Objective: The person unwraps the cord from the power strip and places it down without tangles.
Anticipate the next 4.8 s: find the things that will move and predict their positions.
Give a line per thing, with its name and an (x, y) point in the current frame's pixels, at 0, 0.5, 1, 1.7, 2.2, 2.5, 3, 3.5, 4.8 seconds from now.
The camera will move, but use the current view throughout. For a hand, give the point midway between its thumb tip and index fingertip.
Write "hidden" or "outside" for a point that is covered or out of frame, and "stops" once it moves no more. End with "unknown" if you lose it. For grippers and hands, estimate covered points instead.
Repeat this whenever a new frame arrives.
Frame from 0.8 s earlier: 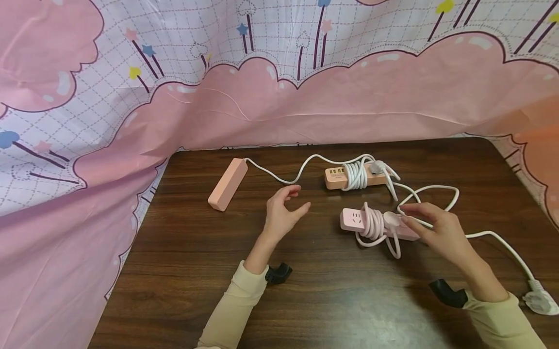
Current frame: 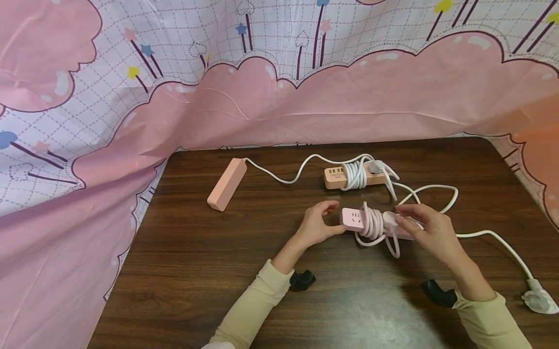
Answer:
pink power strip with pink cord: (380, 224) (380, 223) (381, 225) (366, 225) (338, 218) (325, 208) (316, 200) (313, 193) (318, 200)
left hand: (344, 214) (355, 217) (358, 221) (346, 220) (319, 216) (305, 209) (296, 202) (294, 197) (297, 201)
right hand: (398, 213) (395, 215) (394, 214) (397, 204) (382, 200) (360, 198) (332, 192) (327, 182) (331, 196)

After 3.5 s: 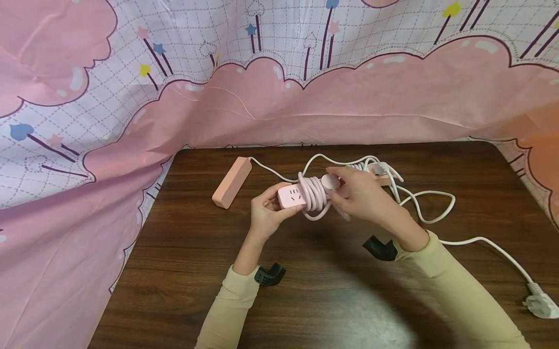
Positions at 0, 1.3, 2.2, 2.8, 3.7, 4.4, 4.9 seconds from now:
pink power strip with pink cord: (318, 192) (323, 199) (305, 177) (320, 189) (307, 174) (309, 180) (300, 176)
left hand: (299, 196) (302, 200) (282, 187) (293, 194) (282, 184) (283, 187) (279, 184)
right hand: (332, 182) (335, 196) (350, 196) (393, 131) (372, 197) (408, 125) (484, 106)

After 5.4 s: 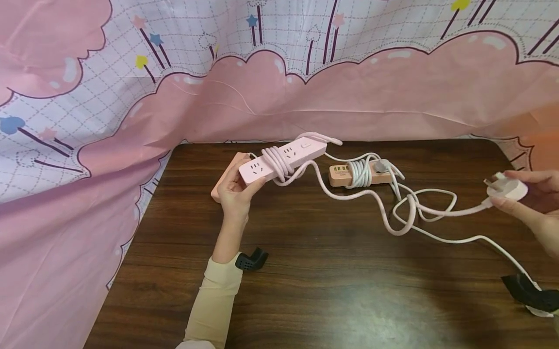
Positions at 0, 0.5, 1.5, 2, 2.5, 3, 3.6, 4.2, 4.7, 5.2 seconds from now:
pink power strip with pink cord: (284, 159) (280, 155) (289, 158) (291, 158) (291, 159) (292, 160) (309, 174) (315, 187) (300, 169) (293, 165)
left hand: (263, 170) (257, 166) (264, 168) (264, 169) (263, 169) (264, 171) (275, 181) (283, 187) (272, 176) (261, 173)

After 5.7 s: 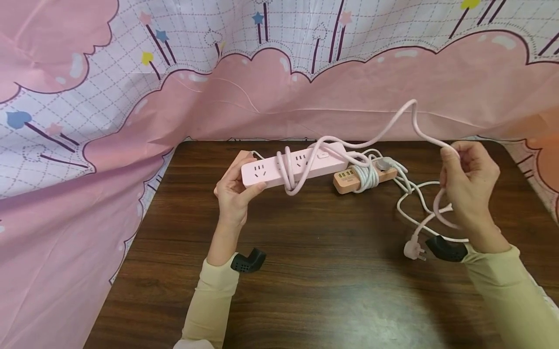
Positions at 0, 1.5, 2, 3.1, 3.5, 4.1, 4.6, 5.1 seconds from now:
pink power strip with pink cord: (295, 166) (268, 151) (274, 154) (281, 157) (282, 161) (292, 171) (292, 172) (279, 159)
left hand: (264, 172) (240, 160) (245, 163) (251, 164) (250, 168) (258, 175) (259, 175) (249, 167)
right hand: (445, 154) (444, 240) (431, 241) (330, 195) (342, 181) (380, 139) (404, 155) (364, 218)

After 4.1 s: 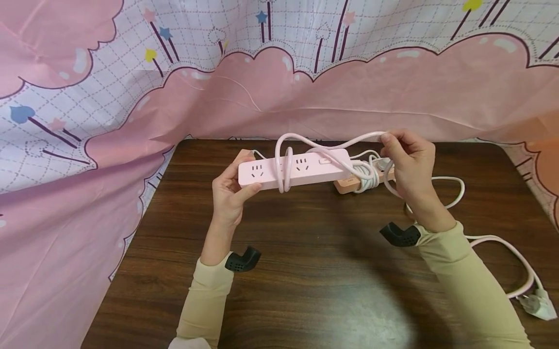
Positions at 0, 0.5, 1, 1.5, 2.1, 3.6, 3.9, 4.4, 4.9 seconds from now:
pink power strip with pink cord: (294, 170) (295, 170) (282, 157) (284, 163) (290, 169) (203, 175) (179, 197) (159, 222) (170, 229)
left hand: (261, 173) (262, 173) (252, 164) (250, 168) (260, 172) (178, 181) (155, 201) (137, 228) (149, 237)
right hand: (383, 138) (406, 154) (367, 217) (361, 170) (426, 146) (462, 153) (488, 167) (496, 226) (475, 256)

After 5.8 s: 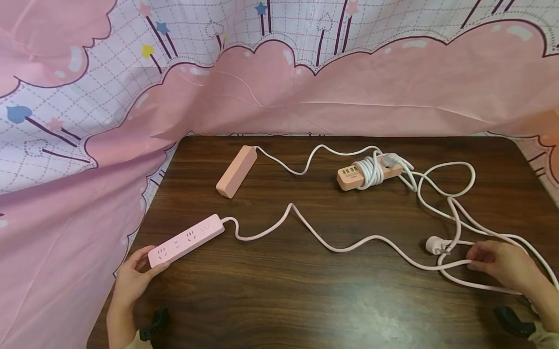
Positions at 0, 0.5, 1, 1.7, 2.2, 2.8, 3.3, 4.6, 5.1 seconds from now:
pink power strip with pink cord: (187, 240) (194, 242) (202, 240) stops
left hand: (168, 253) (174, 254) (182, 251) (216, 217) (282, 193) (342, 173) (353, 175) (355, 177) (356, 181)
right hand: (469, 262) (469, 263) (471, 260) (463, 235) (443, 206) (421, 184) (409, 162) (397, 158) (400, 158)

